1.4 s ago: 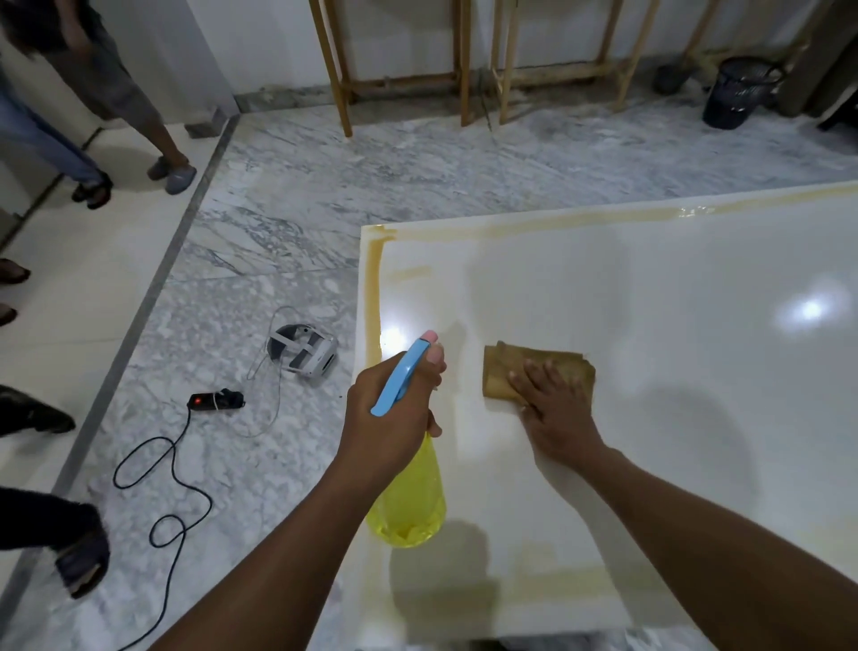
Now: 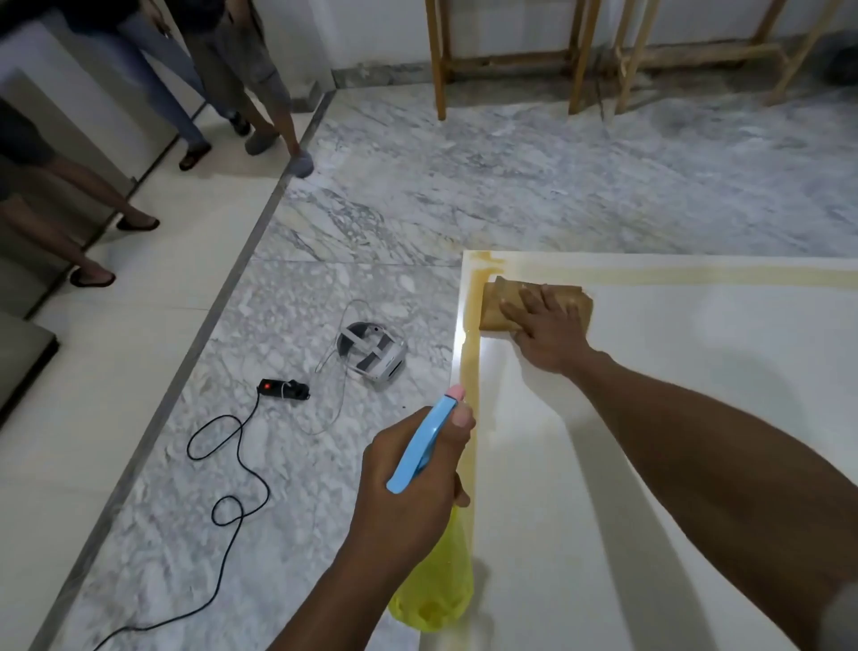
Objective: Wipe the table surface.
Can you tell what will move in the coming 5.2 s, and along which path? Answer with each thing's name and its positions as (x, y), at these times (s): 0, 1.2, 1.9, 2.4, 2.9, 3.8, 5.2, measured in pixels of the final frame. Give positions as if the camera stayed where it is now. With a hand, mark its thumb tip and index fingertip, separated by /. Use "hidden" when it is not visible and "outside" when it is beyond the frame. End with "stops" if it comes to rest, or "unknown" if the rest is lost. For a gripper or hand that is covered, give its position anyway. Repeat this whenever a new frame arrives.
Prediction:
yellow spray bottle with blue trigger head: (434, 564) outside outside outside (266, 391) (315, 373) outside
folded brown cloth: (535, 307) outside outside (537, 590) (503, 312) (477, 282) outside
left hand: (471, 400)/(491, 412) outside outside (456, 573)/(371, 561) (363, 308)/(365, 338) (395, 312)/(384, 342) outside
right hand: (516, 332)/(504, 306) outside outside/(558, 623) (561, 566)/(530, 543) (498, 273)/(492, 293) (453, 277)/(474, 253) outside

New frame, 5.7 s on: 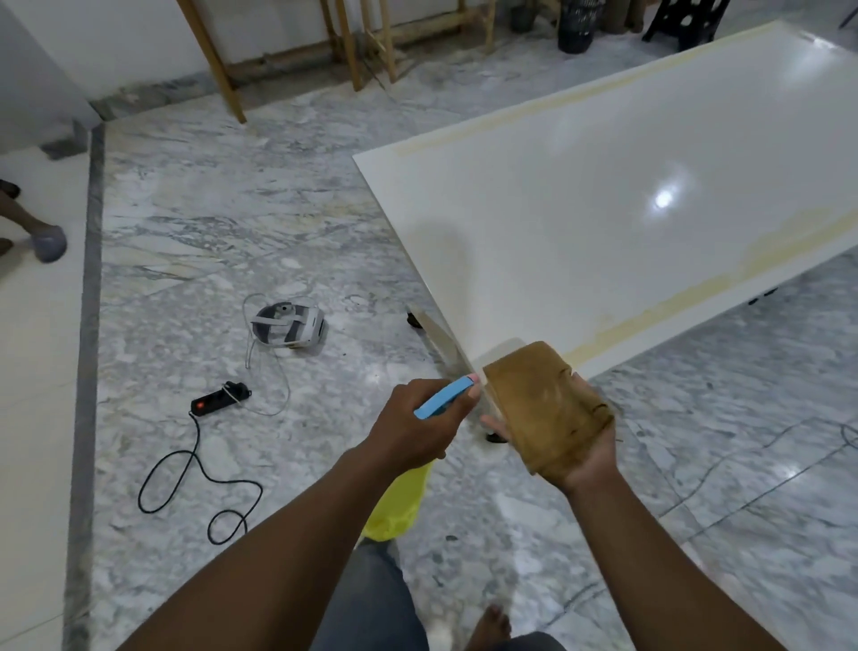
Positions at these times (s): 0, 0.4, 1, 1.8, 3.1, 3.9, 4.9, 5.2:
yellow spray bottle with blue trigger head: (401, 491) (310, 380) (264, 267) (306, 320) (441, 379) (665, 476) (778, 492) (749, 475)
folded brown cloth: (546, 407) (417, 305) (367, 169) (411, 238) (560, 301) (564, 349) (517, 373) (504, 374)
left hand: (479, 385)/(477, 402) (384, 293)/(364, 330) (311, 211)/(297, 240) (353, 240)/(355, 276) (488, 280)/(480, 308) (574, 367)/(574, 370) (656, 431)/(663, 456) (628, 428)/(638, 443)
right hand: (576, 367)/(529, 372) (430, 269)/(399, 284) (356, 181)/(351, 158) (402, 258)/(389, 226) (581, 273)/(539, 285) (541, 316)/(538, 361) (524, 385)/(492, 393) (517, 400)/(480, 404)

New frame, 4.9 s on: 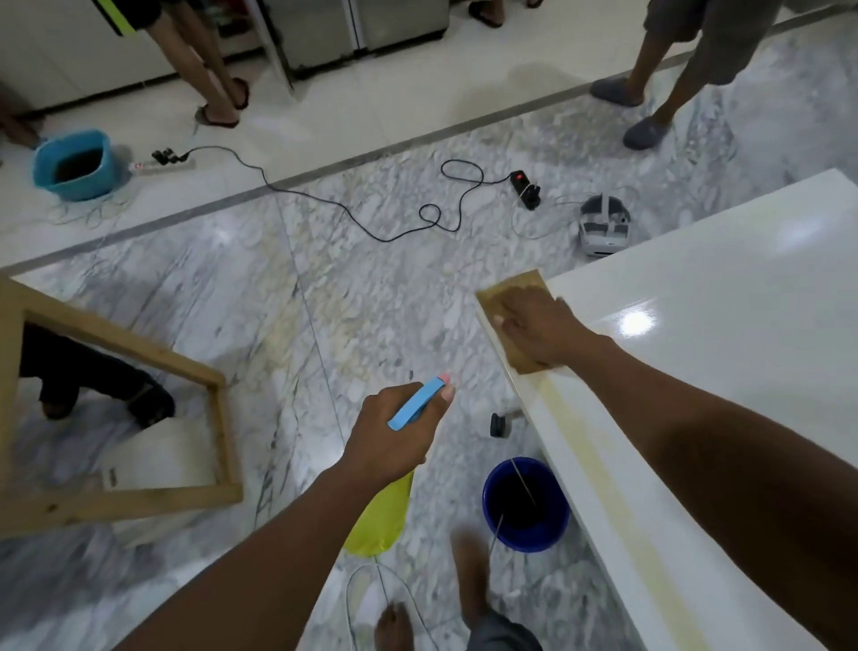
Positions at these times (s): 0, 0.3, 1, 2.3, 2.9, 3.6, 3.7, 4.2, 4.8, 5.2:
yellow spray bottle with blue trigger head: (383, 503) (405, 496) outside outside outside outside outside outside outside outside
folded brown cloth: (521, 319) (522, 315) (579, 450) outside outside outside outside outside outside outside
left hand: (445, 384)/(428, 413) (455, 382)/(445, 407) (542, 569)/(514, 598) outside outside outside outside outside outside outside
right hand: (506, 320)/(500, 297) (494, 320)/(492, 293) (551, 467)/(547, 416) outside outside outside outside outside outside outside

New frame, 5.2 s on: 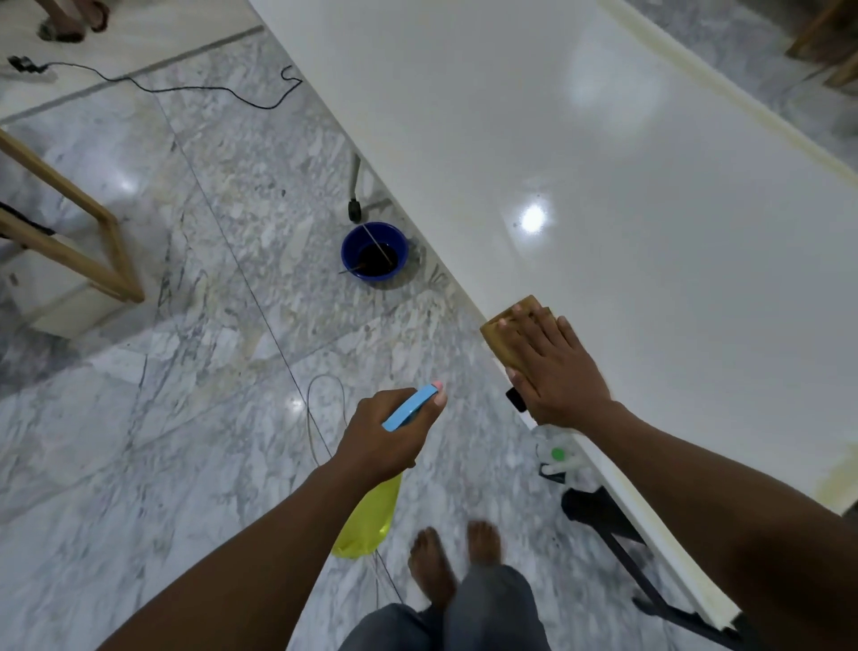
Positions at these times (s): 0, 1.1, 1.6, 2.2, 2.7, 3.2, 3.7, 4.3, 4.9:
yellow spray bottle with blue trigger head: (371, 507) outside outside (379, 537) (266, 250) (163, 108) (141, 76) (175, 100) (255, 208)
folded brown cloth: (528, 341) outside (759, 645) (549, 395) (391, 144) outside outside (272, 20) (347, 114)
left hand: (441, 394)/(431, 413) outside outside (478, 387)/(471, 419) (328, 124)/(333, 145) (190, 8)/(207, 59) (170, 12)/(178, 58) (217, 46)/(209, 77) (292, 128)/(290, 170)
right hand: (517, 366)/(510, 321) outside (825, 613)/(724, 588) (568, 353)/(519, 368) (403, 98)/(366, 130) outside (244, 22)/outside (272, 51)/(250, 11) (339, 154)/(323, 106)

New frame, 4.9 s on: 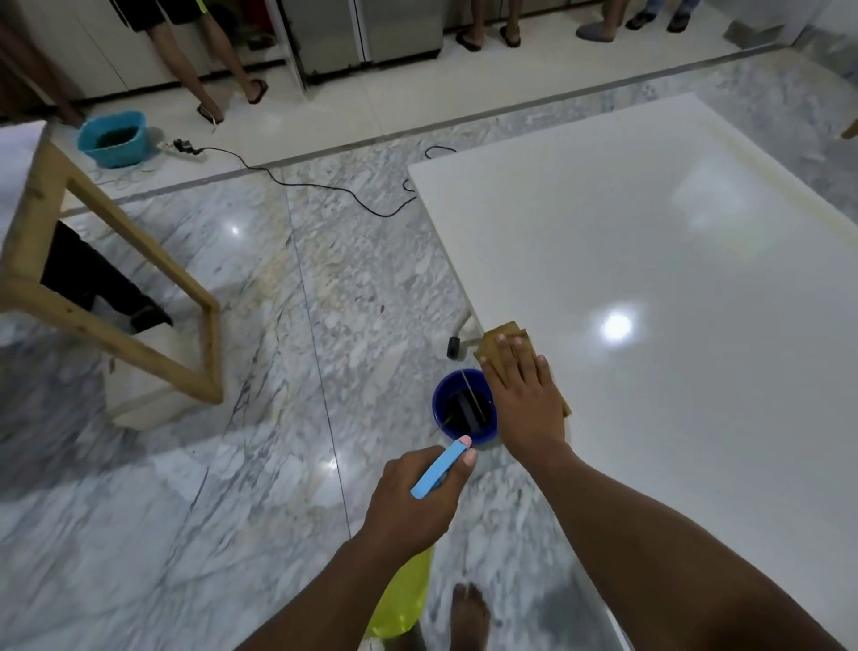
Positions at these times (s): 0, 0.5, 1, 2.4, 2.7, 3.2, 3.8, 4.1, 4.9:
yellow spray bottle with blue trigger head: (405, 581) outside outside hidden hidden hidden outside outside hidden
folded brown cloth: (517, 365) (647, 627) outside hidden hidden hidden outside outside outside
left hand: (473, 451)/(452, 490) outside outside unknown
right hand: (495, 408)/(489, 351) outside/(610, 605) outside unknown

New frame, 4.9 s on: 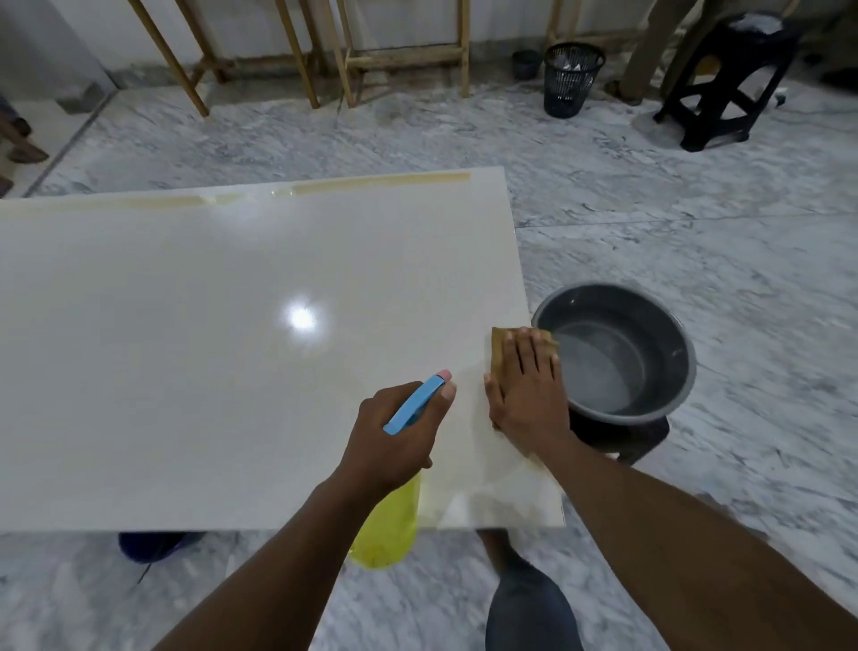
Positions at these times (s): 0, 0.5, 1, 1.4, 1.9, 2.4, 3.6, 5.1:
yellow spray bottle with blue trigger head: (389, 511) outside (445, 566) (446, 325) (462, 233) (454, 269) outside outside
folded brown cloth: (524, 365) (536, 506) (577, 407) (544, 234) (494, 166) (504, 211) outside outside
left hand: (453, 385)/(458, 387) (474, 583)/(481, 589) (567, 435)/(513, 478) (520, 217)/(498, 250) (497, 169)/(486, 206) (502, 191)/(492, 224) (585, 590)/(548, 590) outside
right hand: (494, 373)/(515, 336) (535, 540)/(533, 488) (614, 375)/(552, 385) (553, 203)/(532, 219) (489, 176)/(492, 160) (497, 224)/(505, 199) outside outside

